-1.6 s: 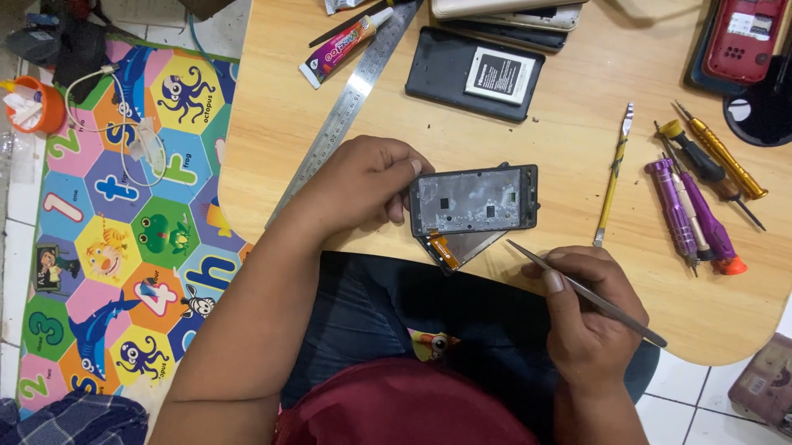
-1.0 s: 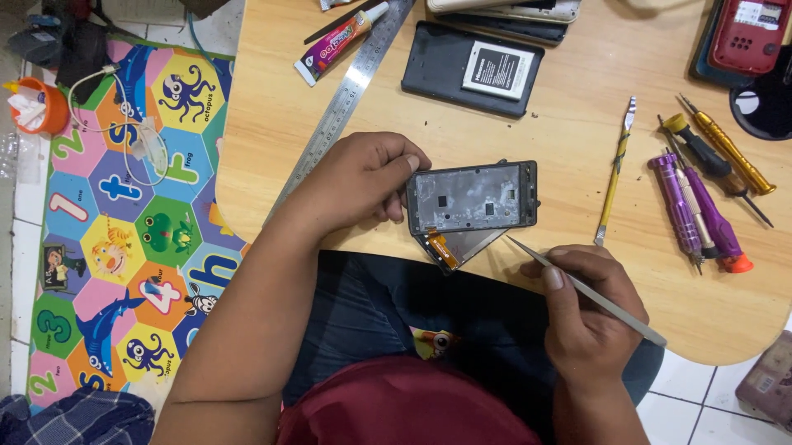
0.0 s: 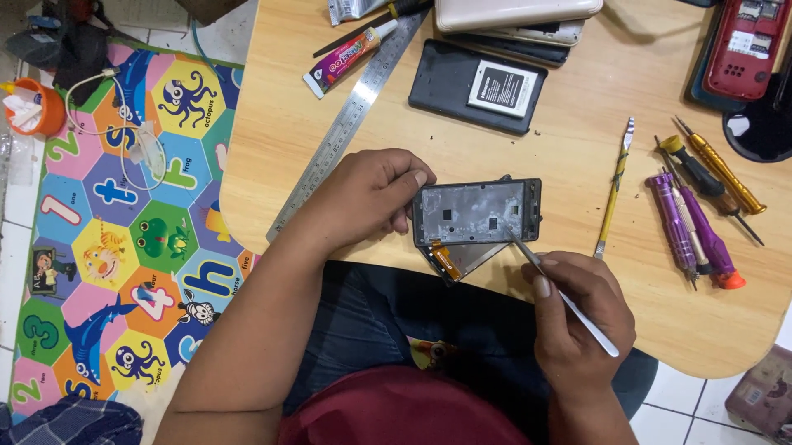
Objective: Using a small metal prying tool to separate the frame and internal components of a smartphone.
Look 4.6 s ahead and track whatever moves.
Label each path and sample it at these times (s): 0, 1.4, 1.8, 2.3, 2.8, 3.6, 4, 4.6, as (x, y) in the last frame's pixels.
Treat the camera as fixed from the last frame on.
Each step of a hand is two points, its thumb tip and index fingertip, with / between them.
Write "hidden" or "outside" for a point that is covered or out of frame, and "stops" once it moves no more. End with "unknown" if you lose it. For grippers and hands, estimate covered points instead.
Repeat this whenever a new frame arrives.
silver metal tweezers used for prying: (563, 295) (548, 292) (535, 301) (535, 300) (537, 300) (585, 302) (579, 305) (573, 295)
left hand: (422, 176)/(434, 190) (404, 199)/(435, 194) (400, 199)/(435, 191) (401, 203)/(437, 191) (421, 202)/(436, 189) (420, 202)/(437, 188) (422, 205)/(438, 188) (422, 226)/(437, 200)
right hand: (543, 275)/(543, 269) (532, 270)/(529, 268) (516, 278)/(517, 272) (519, 278)/(516, 271) (519, 279)/(519, 273) (564, 274)/(564, 273) (560, 278)/(559, 278) (548, 269)/(546, 270)

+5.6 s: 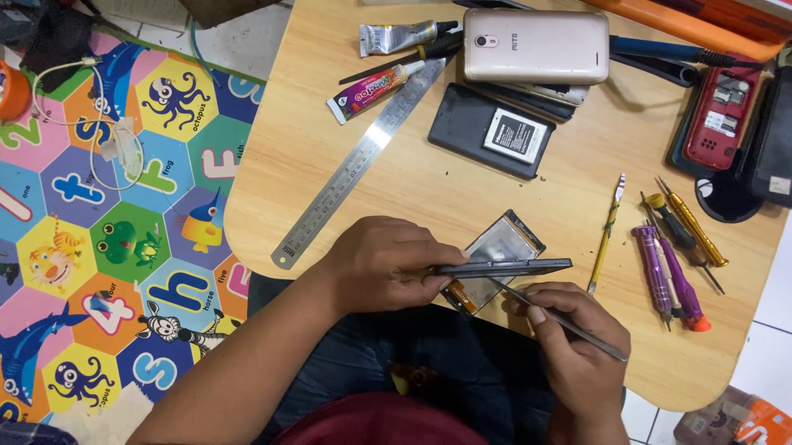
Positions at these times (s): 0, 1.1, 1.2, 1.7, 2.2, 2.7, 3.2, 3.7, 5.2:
black smartphone frame: (501, 267) (498, 257) (498, 257) (498, 260) (496, 263) (495, 259) (491, 300) (486, 288) (472, 284)
silver metal tweezers used for prying: (557, 318) (543, 331) (541, 332) (584, 330) (582, 331) (558, 327) (628, 388) (590, 386) (632, 414)
phone display panel with orange flex cable: (490, 261) (490, 261) (490, 261) (490, 261) (490, 261) (490, 261) (490, 261) (490, 261) (498, 239)
left hand: (446, 271)/(461, 261) (442, 259)/(459, 233) (443, 259)/(459, 233) (442, 266)/(463, 244) (441, 266)/(458, 245) (441, 268)/(456, 244) (444, 313)/(452, 310) (441, 305)/(467, 270) (464, 329)/(512, 266)
right hand: (532, 307)/(527, 301) (519, 312)/(514, 310) (517, 311)/(512, 309) (562, 309)/(555, 308) (555, 308)/(550, 309) (537, 307)/(531, 305) (605, 367)/(606, 359) (625, 442)/(595, 372) (623, 417)/(618, 387)

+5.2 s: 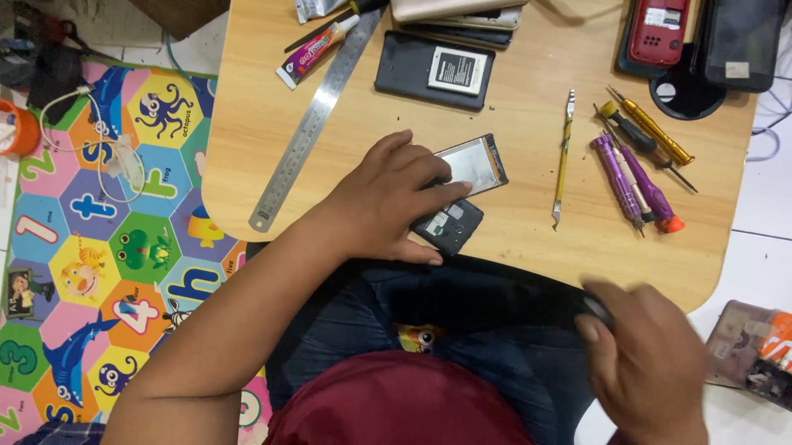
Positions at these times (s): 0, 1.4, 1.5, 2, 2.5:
black smartphone frame: (433, 216) (420, 189) (416, 181) (416, 157) (416, 170)
silver metal tweezers used for prying: (601, 311) (495, 269) (493, 263) (480, 178) (464, 183)
phone display panel with orange flex cable: (453, 171) (453, 149) (460, 152) stops
left hand: (435, 262)/(465, 189) (418, 236)/(447, 154) (400, 219)/(443, 145) (382, 177)/(445, 130) (385, 193)/(446, 140)
right hand: (594, 316)/(587, 290) (487, 272)/(479, 242) (487, 266)/(477, 232) (514, 199)/(463, 160) (517, 204)/(464, 175)

